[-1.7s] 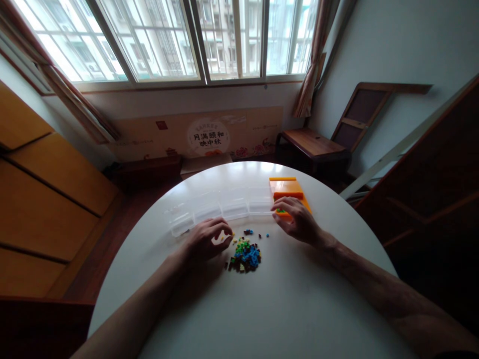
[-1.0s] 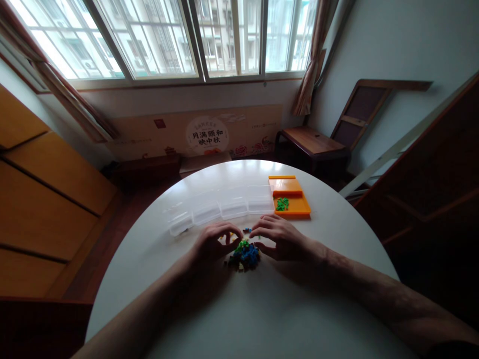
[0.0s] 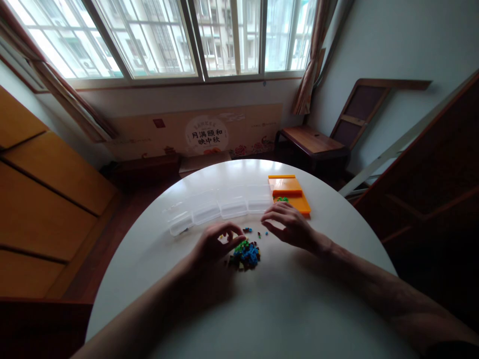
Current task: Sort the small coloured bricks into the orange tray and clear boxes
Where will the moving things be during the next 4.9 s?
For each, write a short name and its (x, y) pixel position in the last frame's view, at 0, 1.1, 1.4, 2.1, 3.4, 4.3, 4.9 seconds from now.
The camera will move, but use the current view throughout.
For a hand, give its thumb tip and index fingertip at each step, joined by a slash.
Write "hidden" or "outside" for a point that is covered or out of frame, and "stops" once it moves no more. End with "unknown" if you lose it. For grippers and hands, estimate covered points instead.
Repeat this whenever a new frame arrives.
small green brick: hidden hidden hidden hidden (249, 238) (264, 216) hidden
left hand: (244, 238)/(241, 238) (235, 235)/(234, 239) (236, 238)/(238, 238) (239, 250)/(244, 245) (247, 242)/(247, 239) (243, 239)/(245, 237) (233, 247)/(236, 244)
right hand: (265, 223)/(263, 225) (265, 237)/(262, 242) (263, 234)/(261, 239) (280, 206)/(277, 204) (256, 246)/(251, 238) (268, 217)/(266, 219) (274, 214)/(272, 213)

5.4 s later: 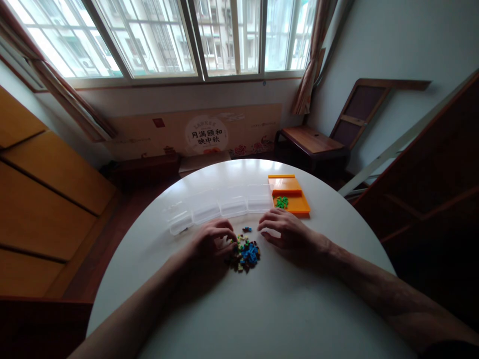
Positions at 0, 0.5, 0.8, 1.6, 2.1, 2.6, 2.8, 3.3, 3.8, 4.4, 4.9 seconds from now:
small green brick: hidden (237, 242) (245, 234) (271, 212) hidden hidden hidden hidden hidden hidden hidden
small green brick: hidden hidden hidden hidden hidden hidden hidden (232, 245) (245, 235) (263, 221) (281, 204)
left hand: (236, 245)/(237, 244) (237, 245)/(238, 246) (244, 235)/(243, 236) (237, 237)/(238, 240) (229, 248)/(228, 245) (230, 248)/(228, 248) (231, 247)/(229, 248) (232, 245)/(231, 246) (245, 236)/(243, 241) (240, 240)/(241, 240) (232, 242)/(234, 240)
right hand: (263, 233)/(260, 235) (263, 233)/(259, 235) (256, 242)/(253, 236) (272, 213)/(272, 213) (282, 205)/(282, 206) (274, 212)/(273, 212) (271, 214)/(270, 214) (269, 217)/(268, 218) (254, 243)/(254, 237) (266, 223)/(264, 224) (283, 206)/(284, 207)

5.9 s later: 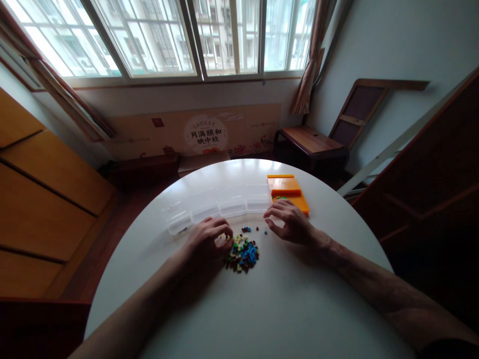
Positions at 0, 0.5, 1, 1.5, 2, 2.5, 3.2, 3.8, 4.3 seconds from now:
small green brick: hidden hidden (245, 236) (252, 240) (278, 205) hidden hidden hidden hidden
small green brick: hidden hidden hidden hidden hidden hidden (239, 233) (253, 236) (275, 205)
left hand: (231, 238)/(230, 239) (231, 235)/(227, 239) (244, 238)/(244, 237) (250, 246)/(249, 241) (231, 236)/(232, 237) (234, 238)/(236, 239) (238, 234)/(238, 236) (252, 240)/(253, 241) (237, 233)/(238, 235)
right hand: (268, 220)/(267, 222) (267, 221)/(266, 223) (258, 242)/(254, 238) (257, 243)/(254, 244) (280, 206)/(280, 208) (280, 206)/(280, 208) (261, 227)/(261, 227) (255, 241)/(255, 241) (278, 207)/(277, 209)

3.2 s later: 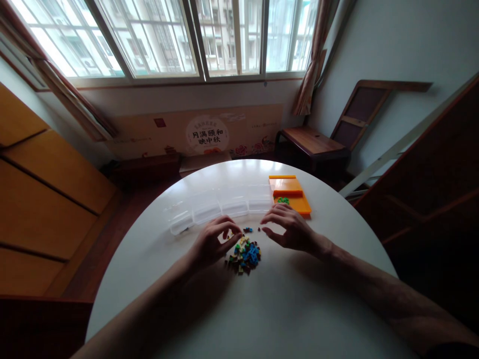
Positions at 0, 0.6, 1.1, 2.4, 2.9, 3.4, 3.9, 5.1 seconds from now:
small green brick: (242, 233) (255, 237) (278, 206) hidden hidden hidden hidden hidden
left hand: (241, 234)/(240, 237) (255, 241)/(255, 242) (239, 234)/(240, 236) (245, 250)/(252, 245) (244, 251)/(250, 249) (242, 255)/(249, 251) (244, 252)/(247, 249) (246, 251)/(246, 249)
right hand: (264, 228)/(263, 228) (257, 242)/(257, 241) (281, 208)/(279, 210) (266, 239)/(263, 238) (267, 237)/(264, 236) (266, 239)/(264, 238) (266, 240)/(264, 240) (263, 243)/(260, 243)

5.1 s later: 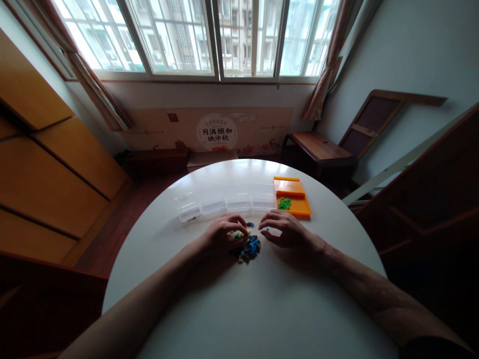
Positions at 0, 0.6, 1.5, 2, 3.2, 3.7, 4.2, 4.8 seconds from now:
small green brick: (247, 237) (254, 235) (283, 203) hidden hidden hidden hidden hidden
small green brick: hidden hidden hidden hidden (268, 212) (282, 204) hidden hidden
small green brick: hidden hidden hidden hidden hidden hidden (242, 227) (255, 232)
left hand: (247, 240)/(248, 237) (255, 239)/(255, 239) (237, 235)/(235, 234) (236, 234)/(235, 235) (240, 231)/(241, 231) (233, 234)/(235, 233) (242, 228)/(241, 230) (255, 237)/(256, 235)
right hand: (263, 234)/(260, 233) (256, 240)/(255, 237) (284, 203)/(283, 205) (284, 204)/(283, 206) (272, 213)/(272, 214) (284, 205)/(284, 206) (266, 223)/(265, 223) (256, 236)/(256, 235)

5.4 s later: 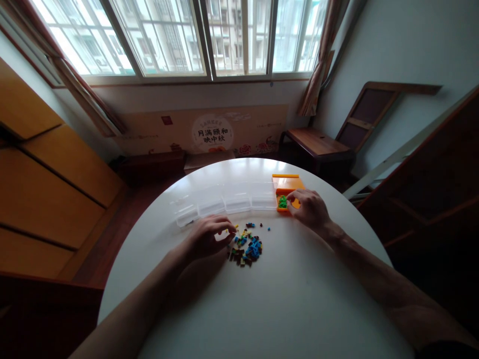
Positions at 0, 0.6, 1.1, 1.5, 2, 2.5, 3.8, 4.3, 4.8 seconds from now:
small green brick: hidden hidden hidden (240, 241) (254, 240) (281, 201) hidden hidden hidden
left hand: (233, 234)/(235, 236) (235, 254)/(236, 253) (235, 253)/(236, 253) (240, 242)/(239, 242) (256, 245)/(255, 244) (240, 233)/(240, 233) (238, 238)/(242, 239) stops
right hand: (290, 202)/(290, 203) (270, 217)/(270, 218) (270, 218)/(270, 221) (266, 227)/(264, 229) (259, 245)/(256, 242) (284, 204)/(282, 205) (275, 211)/(274, 212) (271, 221)/(269, 223) (268, 222)/(267, 224)

